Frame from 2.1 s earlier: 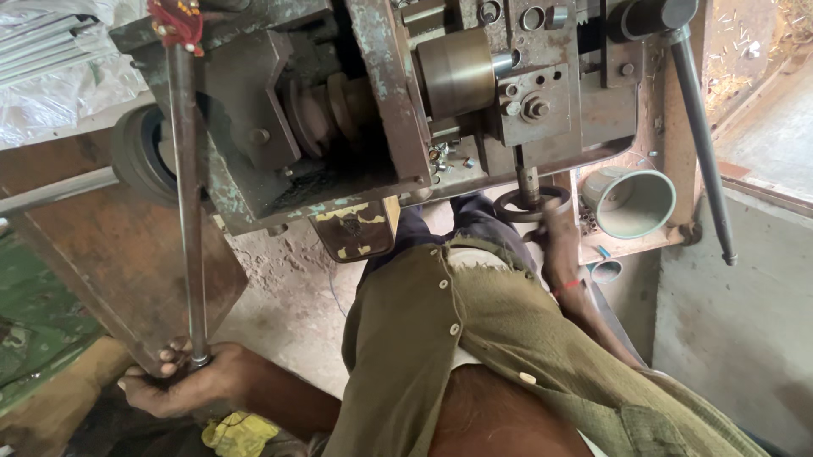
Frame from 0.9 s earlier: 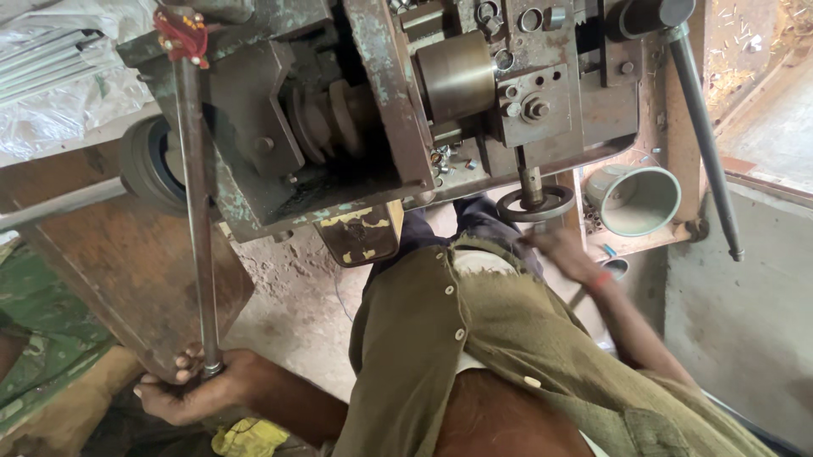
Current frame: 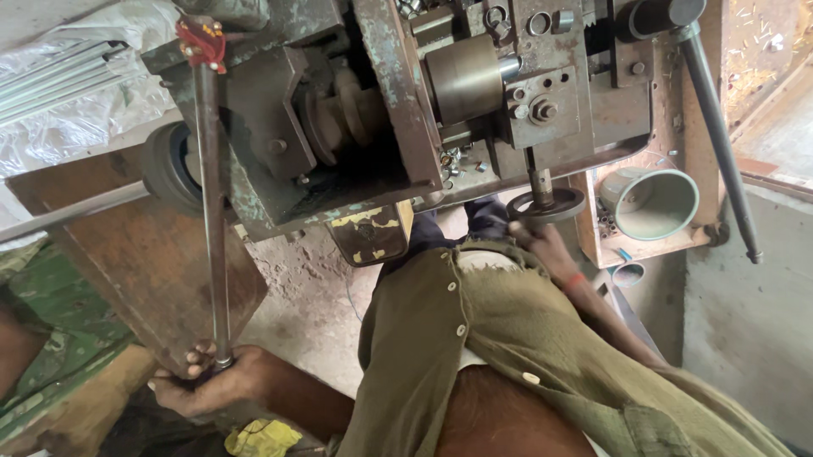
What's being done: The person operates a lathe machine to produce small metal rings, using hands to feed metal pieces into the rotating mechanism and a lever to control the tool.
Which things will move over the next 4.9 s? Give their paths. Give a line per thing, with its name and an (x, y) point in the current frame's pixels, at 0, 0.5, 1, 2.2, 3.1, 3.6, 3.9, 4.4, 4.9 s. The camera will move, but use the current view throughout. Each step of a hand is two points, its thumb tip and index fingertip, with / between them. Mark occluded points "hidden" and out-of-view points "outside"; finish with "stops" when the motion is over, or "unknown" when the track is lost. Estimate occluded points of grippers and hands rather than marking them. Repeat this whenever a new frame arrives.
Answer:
left hand: (152, 387)/(171, 376) (152, 385)/(171, 373) (177, 383)/(154, 380) (155, 386)/(157, 379) (163, 385)/(161, 382) (186, 369)/(161, 375) (174, 394)/(163, 393) (168, 386)/(144, 390) (149, 392)/(173, 379)
right hand: (515, 223)/(516, 220) (604, 192)/(570, 224) (508, 219)/(505, 224) (514, 223)/(516, 219) (589, 200)/(561, 227) (566, 230)/(548, 237) (549, 216)/(544, 204) (535, 214)/(533, 208) (597, 195)/(560, 198)

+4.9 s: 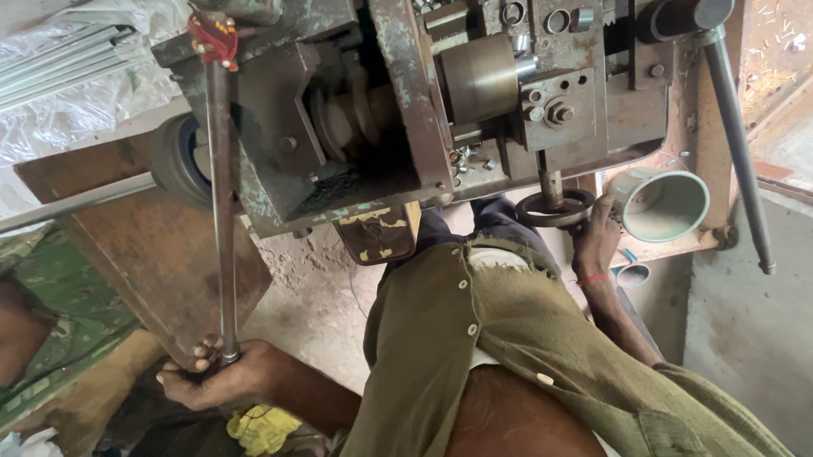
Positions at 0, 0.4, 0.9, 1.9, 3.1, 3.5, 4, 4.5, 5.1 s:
left hand: (159, 381)/(182, 369) (161, 380)/(181, 370) (159, 378)/(175, 366) (158, 381)/(176, 370) (180, 367)/(161, 373) (188, 382)/(182, 359) (156, 380)/(177, 369) (157, 380)/(178, 366) (200, 348)/(171, 368)
right hand: (613, 196)/(574, 198) (614, 193)/(577, 222) (580, 215)/(572, 222) (531, 219)/(528, 214) (575, 215)/(570, 223) (553, 212)/(542, 208) (545, 212)/(542, 209) (612, 195)/(575, 199) (534, 209)/(524, 215)

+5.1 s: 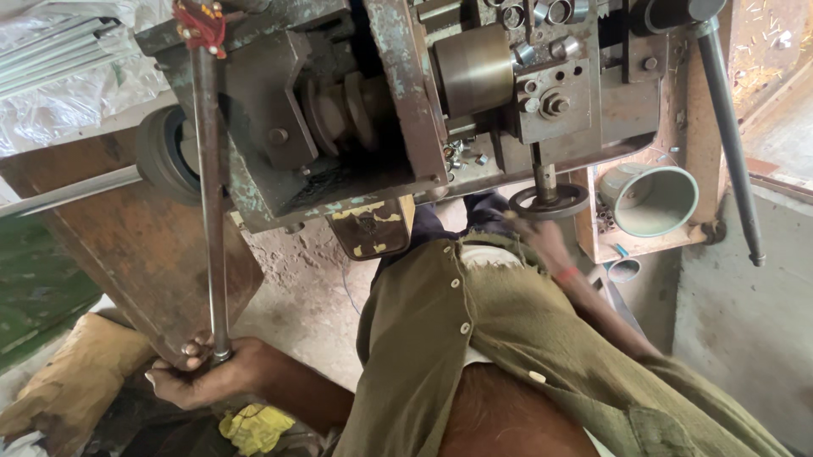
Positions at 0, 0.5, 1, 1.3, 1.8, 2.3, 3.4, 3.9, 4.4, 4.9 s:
left hand: (190, 348)/(160, 369) (165, 381)/(170, 361) (154, 387)/(165, 366) (145, 385)/(174, 376) (171, 375)/(156, 370) (176, 372)/(160, 368) (167, 378)/(150, 369) (162, 379)/(162, 363) (154, 380)/(166, 363) (162, 383)/(164, 368)
right hand: (526, 202)/(515, 208) (519, 213)/(512, 214) (563, 219)/(549, 224) (523, 224)/(520, 229) (605, 185)/(569, 191) (528, 199)/(527, 198) (516, 215)/(516, 209) (605, 186)/(569, 194) (520, 206)/(513, 211) (512, 214)/(511, 215)

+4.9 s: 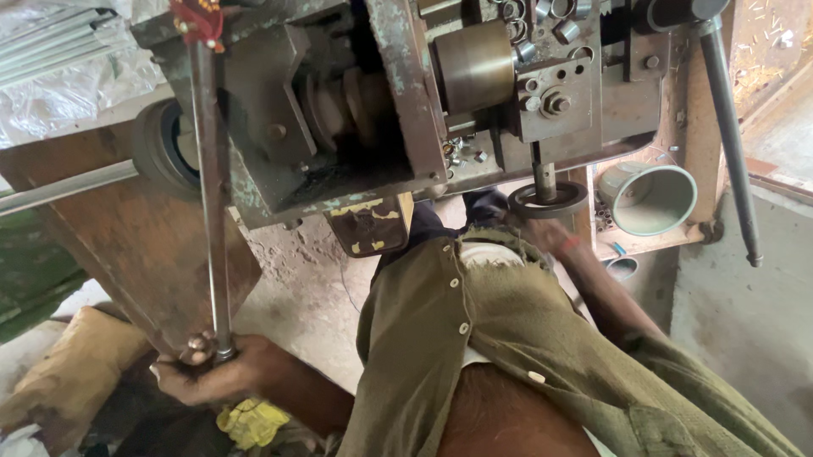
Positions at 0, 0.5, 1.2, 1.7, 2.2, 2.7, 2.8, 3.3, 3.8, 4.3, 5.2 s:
left hand: (162, 378)/(164, 363) (149, 377)/(170, 364) (146, 375)/(168, 362) (164, 377)/(162, 360) (164, 381)/(173, 354) (180, 345)/(151, 364) (177, 354)/(148, 368) (172, 360)/(151, 362) (155, 376)/(169, 354) (174, 370)/(164, 355) (176, 356)/(150, 362)
right hand: (514, 213)/(513, 214) (564, 219)/(554, 208) (610, 183)/(572, 194) (524, 201)/(514, 211) (519, 212)/(522, 197) (566, 213)/(556, 198) (545, 205)/(540, 195) (614, 184)/(575, 186) (527, 205)/(518, 203) (521, 215)/(519, 215) (579, 192)/(558, 216)

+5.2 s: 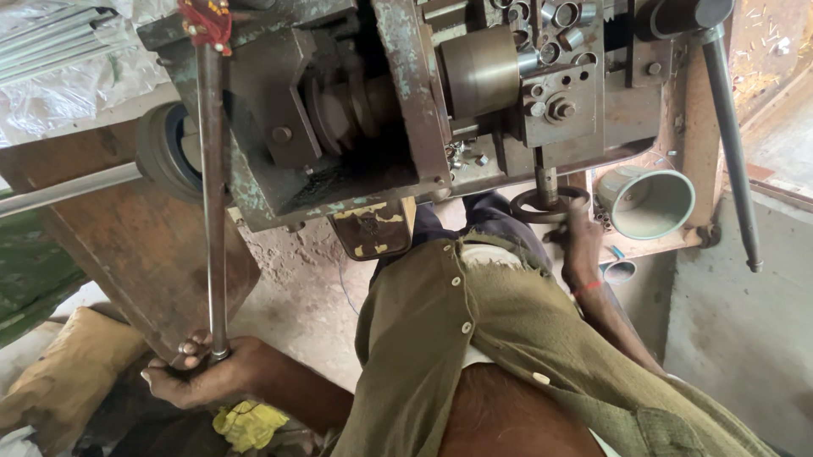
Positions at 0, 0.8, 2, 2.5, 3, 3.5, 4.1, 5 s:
left hand: (174, 360)/(148, 366) (184, 350)/(155, 365) (179, 352)/(147, 370) (149, 389)/(147, 367) (170, 359)/(148, 372) (188, 374)/(172, 365) (146, 383)/(160, 368) (148, 381)/(161, 366)
right hand: (578, 200)/(557, 223) (521, 207)/(519, 215) (522, 228)/(520, 226) (607, 191)/(572, 203) (528, 210)/(527, 207) (545, 212)/(537, 207) (525, 214)/(522, 208) (608, 189)/(576, 221)

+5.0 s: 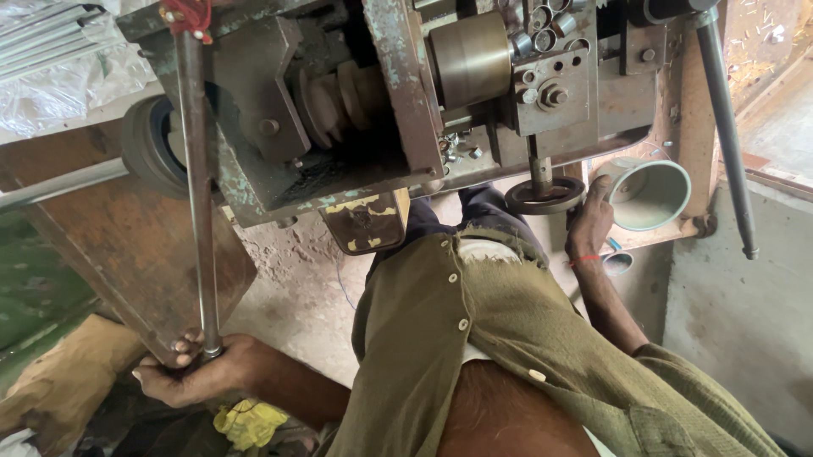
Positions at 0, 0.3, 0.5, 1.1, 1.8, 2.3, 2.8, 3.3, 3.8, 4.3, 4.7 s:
left hand: (145, 378)/(157, 363) (174, 356)/(144, 363) (179, 358)/(150, 366) (149, 378)/(150, 359) (134, 381)/(157, 366) (139, 380)/(157, 363) (162, 366)/(146, 362) (179, 349)/(154, 359) (135, 385)/(156, 367) (136, 381)/(162, 371) (161, 378)/(147, 369)
right hand: (607, 177)/(575, 210) (518, 198)/(518, 196) (566, 211)/(558, 218) (529, 222)/(525, 203) (595, 188)/(562, 186) (609, 178)/(569, 200) (565, 199)/(557, 207) (535, 206)/(535, 198) (515, 220)/(518, 202) (604, 185)/(564, 204) (521, 203)/(515, 220)

